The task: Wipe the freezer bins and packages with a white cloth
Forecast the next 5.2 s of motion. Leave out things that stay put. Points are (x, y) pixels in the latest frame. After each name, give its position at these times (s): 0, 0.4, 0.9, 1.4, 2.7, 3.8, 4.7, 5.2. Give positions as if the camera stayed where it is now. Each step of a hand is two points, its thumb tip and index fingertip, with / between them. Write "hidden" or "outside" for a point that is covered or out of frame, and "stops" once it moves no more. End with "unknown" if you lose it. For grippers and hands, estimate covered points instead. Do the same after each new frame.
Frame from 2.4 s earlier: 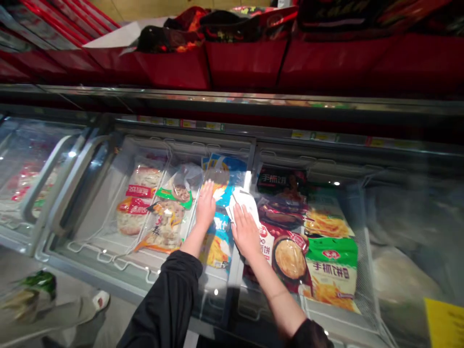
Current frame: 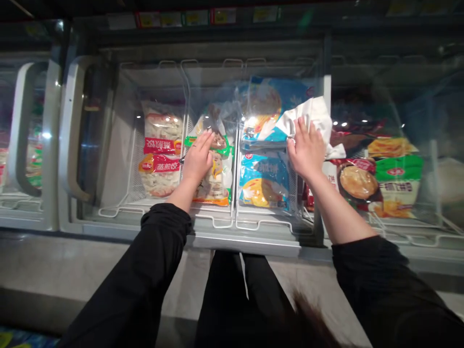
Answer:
white cloth: (310, 126) (315, 200) (221, 174) (205, 182) (189, 169) (135, 163) (152, 71) (103, 106)
left hand: (206, 153)/(215, 134) (208, 154)/(216, 133) (199, 173)/(210, 157) (182, 183)/(194, 167) (166, 179)/(173, 161) (120, 182)/(104, 160) (127, 153)/(115, 124) (114, 153)/(115, 134)
right hand: (291, 139)/(295, 121) (291, 207)/(302, 187) (203, 192)/(206, 173) (191, 205)/(187, 189) (170, 190)/(169, 172) (134, 184)/(105, 169) (140, 79)/(142, 67) (102, 128)/(99, 121)

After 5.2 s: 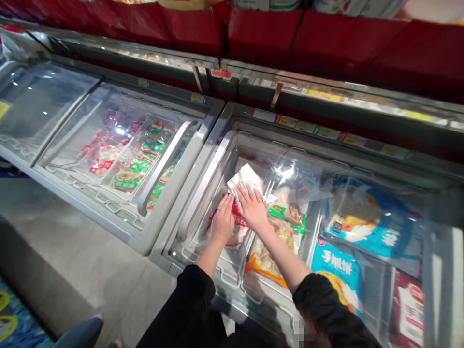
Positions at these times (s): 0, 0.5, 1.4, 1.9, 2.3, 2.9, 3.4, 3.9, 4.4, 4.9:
white cloth: (246, 183) (249, 177) (203, 238) (237, 212) (206, 222) (158, 267) (101, 198) (119, 184) (143, 188) (123, 189)
left hand: (228, 213)/(235, 197) (210, 233)/(222, 217) (174, 256)/(192, 241) (162, 238)/(180, 220) (152, 244)/(168, 222) (132, 209)/(145, 191) (111, 199)/(122, 185) (112, 202)/(124, 187) (127, 210)/(142, 198) (109, 200)/(123, 189)
right hand: (241, 201)/(235, 189) (239, 185)/(238, 171) (185, 263)/(184, 247) (222, 221)/(231, 207) (188, 238)/(188, 220) (158, 267)/(163, 259) (87, 190)/(98, 188) (119, 178)/(124, 174) (145, 175)/(154, 166) (152, 176)/(156, 166)

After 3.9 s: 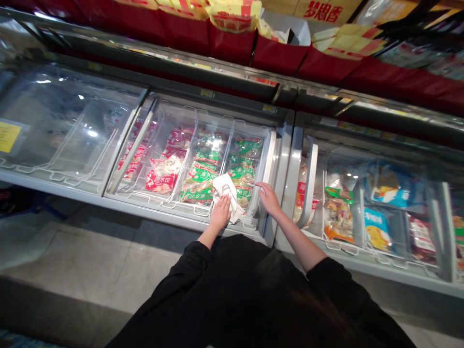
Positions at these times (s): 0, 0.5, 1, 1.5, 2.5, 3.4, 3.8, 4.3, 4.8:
white cloth: (228, 195) (244, 194) (226, 199) (227, 191) (223, 169) (243, 190) (224, 156) (247, 164) (234, 163)
left hand: (231, 212)/(235, 196) (245, 215)/(247, 203) (221, 211)/(224, 199) (236, 210)/(238, 195) (232, 187)/(230, 173) (238, 214)/(246, 198) (229, 170)/(223, 157) (246, 186)/(252, 173) (235, 174)/(235, 161)
right hand: (259, 189)/(253, 185) (255, 182)/(253, 173) (260, 182)/(253, 173) (262, 180)/(258, 170) (263, 179)/(261, 167) stops

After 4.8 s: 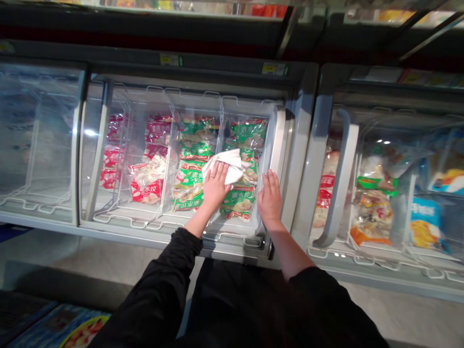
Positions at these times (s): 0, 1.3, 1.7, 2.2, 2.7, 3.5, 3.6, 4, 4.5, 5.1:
white cloth: (225, 167) (191, 197) (244, 212) (157, 219) (202, 201) (139, 191) (176, 194) (109, 193) (104, 170) (100, 168)
left hand: (228, 183)/(227, 165) (214, 215)/(207, 199) (253, 241)/(256, 222) (169, 237)/(163, 217) (201, 229)/(210, 213) (159, 210)/(155, 195) (178, 221)/(180, 205) (119, 212)/(112, 196) (130, 188)/(118, 173) (111, 187)/(103, 171)
right hand: (265, 190)/(261, 172) (266, 190)/(262, 174) (266, 190)/(263, 174) (232, 234)/(222, 220) (219, 223)/(226, 208) (223, 217)/(233, 202) (218, 217)/(232, 204) (181, 200)/(192, 187) stops

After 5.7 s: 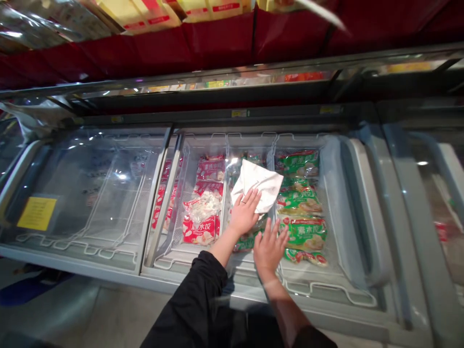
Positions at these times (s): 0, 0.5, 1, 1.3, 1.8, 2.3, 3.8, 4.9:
white cloth: (257, 187) (193, 180) (313, 184) (231, 193) (223, 196) (141, 237) (152, 167) (115, 238)
left hand: (257, 212)/(261, 192) (203, 192)/(193, 180) (300, 207)/(315, 195) (225, 211)/(231, 192) (231, 223)/(234, 204) (117, 258)/(138, 235) (149, 187)/(155, 174) (105, 260)/(116, 242)
right hand: (261, 235)/(262, 215) (282, 234)/(285, 213) (294, 226)/(298, 208) (294, 227)/(298, 207) (281, 225)/(295, 213) (191, 242)/(207, 227) (150, 225)/(153, 213) (102, 264)/(118, 246)

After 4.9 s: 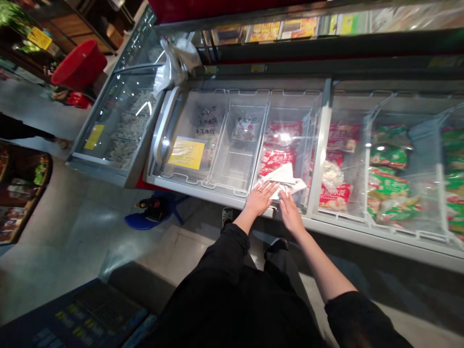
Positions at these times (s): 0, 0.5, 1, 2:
white cloth: (281, 182) (197, 160) (245, 148) (182, 128)
left hand: (272, 199)/(278, 186) (195, 177)/(196, 165) (255, 168)/(255, 154) (184, 141)/(181, 131)
right hand: (282, 200)/(279, 189) (207, 183)/(208, 175) (294, 181)/(299, 172) (249, 140)/(250, 134)

